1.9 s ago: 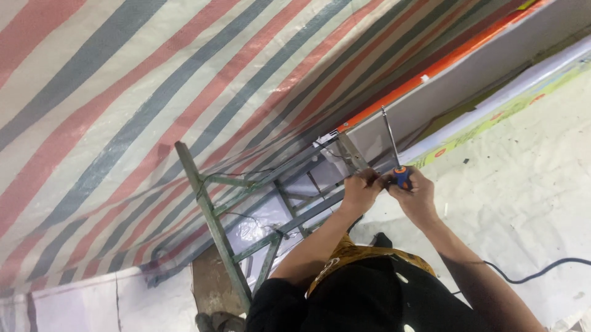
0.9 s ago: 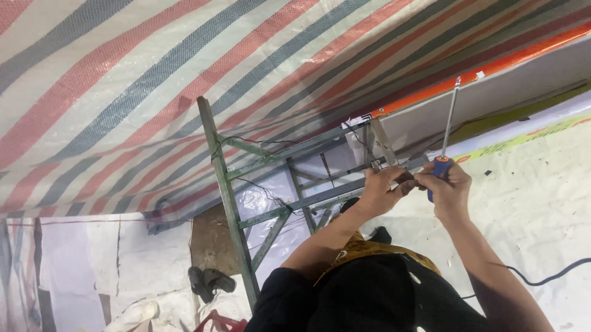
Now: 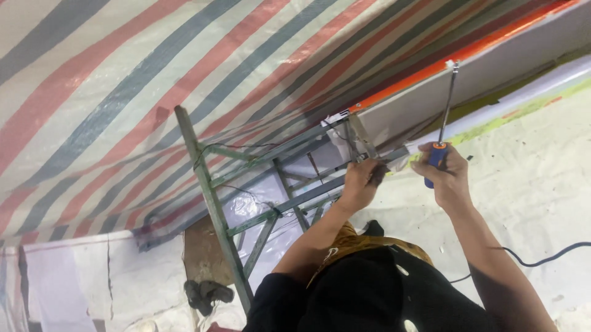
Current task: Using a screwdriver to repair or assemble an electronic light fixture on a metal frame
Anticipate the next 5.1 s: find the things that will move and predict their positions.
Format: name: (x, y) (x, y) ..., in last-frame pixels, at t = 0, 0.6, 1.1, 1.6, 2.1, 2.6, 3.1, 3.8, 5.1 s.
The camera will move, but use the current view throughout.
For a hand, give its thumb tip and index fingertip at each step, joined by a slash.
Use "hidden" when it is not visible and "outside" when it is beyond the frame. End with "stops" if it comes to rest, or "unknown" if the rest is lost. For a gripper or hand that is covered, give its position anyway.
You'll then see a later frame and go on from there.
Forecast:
screwdriver with blue and orange handle: (440, 145) (413, 163) (415, 158) (427, 153) (429, 148) (429, 149) (434, 146) (408, 145) (413, 152)
left hand: (386, 170)/(388, 168) (382, 170)/(381, 182) (382, 170)/(381, 177) (376, 164)/(374, 155) (376, 168)/(381, 154) (372, 169)/(379, 157) (373, 171)/(380, 156) (378, 170)/(379, 152) (376, 172)/(380, 158)
right hand: (412, 165)/(422, 147) (386, 175)/(390, 173) (386, 173)/(391, 172) (398, 167)/(402, 166) (396, 157)/(402, 157) (396, 156)/(403, 154) (400, 155)/(406, 154) (384, 159)/(389, 158) (386, 162)/(389, 162)

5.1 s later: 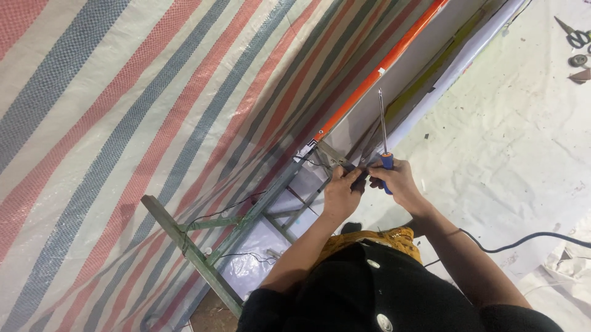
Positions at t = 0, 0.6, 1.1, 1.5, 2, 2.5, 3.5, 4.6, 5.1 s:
screwdriver with blue and orange handle: (386, 153) (385, 151) (384, 150) (381, 152) (384, 155) (425, 156) (404, 168) (385, 163) (370, 171)
right hand: (367, 171)/(370, 170) (367, 166)/(371, 169) (367, 168)/(372, 170) (368, 170)/(373, 170) (367, 167)/(374, 166) (428, 185)/(439, 154) (408, 164)/(419, 154) (378, 167)/(393, 157) (368, 175)/(371, 165)

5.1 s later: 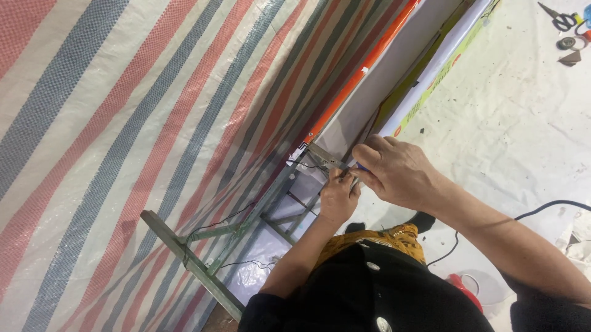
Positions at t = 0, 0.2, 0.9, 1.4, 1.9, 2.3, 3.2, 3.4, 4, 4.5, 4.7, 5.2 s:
screwdriver with blue and orange handle: (358, 167) (357, 168) (351, 169) (360, 172) (369, 175) (370, 162) (369, 167) (367, 164) stops
left hand: (358, 184)/(354, 175) (358, 185)/(355, 174) (360, 179)/(349, 182) (353, 169)/(354, 177) (362, 169)/(356, 176) (360, 166)/(359, 176) (362, 172)/(359, 167) (363, 171)/(359, 167) (363, 170)/(359, 168) (361, 168)/(359, 170) (361, 167)/(360, 169) (360, 173)/(357, 170)
right hand: (357, 171)/(359, 160) (356, 171)/(358, 162) (371, 183)/(358, 192) (385, 177)/(377, 197) (373, 174)/(368, 175) (366, 168)/(368, 152) (375, 167)/(369, 160) (369, 166)/(368, 158) (371, 166)/(381, 154) (365, 169)/(365, 149) (384, 165)/(370, 153) (381, 161)/(379, 158)

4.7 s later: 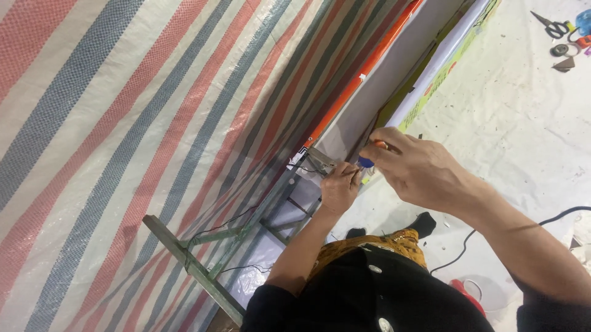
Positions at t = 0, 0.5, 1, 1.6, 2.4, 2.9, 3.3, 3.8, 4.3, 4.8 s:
right hand: (379, 164)/(364, 154) (376, 161)/(374, 159) (368, 166)/(382, 159) (361, 171)/(363, 149) (369, 164)/(386, 158) (379, 169)/(368, 158) (373, 157)/(382, 158) (363, 169)/(381, 158) (375, 169)/(372, 158) (371, 166)/(388, 160)

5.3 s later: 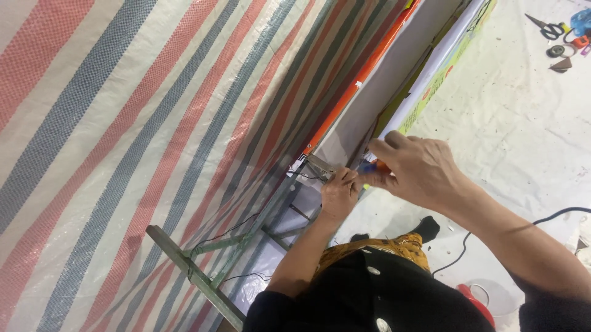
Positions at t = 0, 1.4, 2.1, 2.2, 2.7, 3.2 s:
screwdriver with blue and orange handle: (368, 169) (370, 161) (370, 164) (371, 164) (375, 159) (366, 167)
right hand: (363, 177)/(374, 157) (358, 169)/(388, 162) (378, 165)/(385, 159) (380, 164)/(388, 159) (367, 168)/(391, 160) (371, 174)/(370, 157)

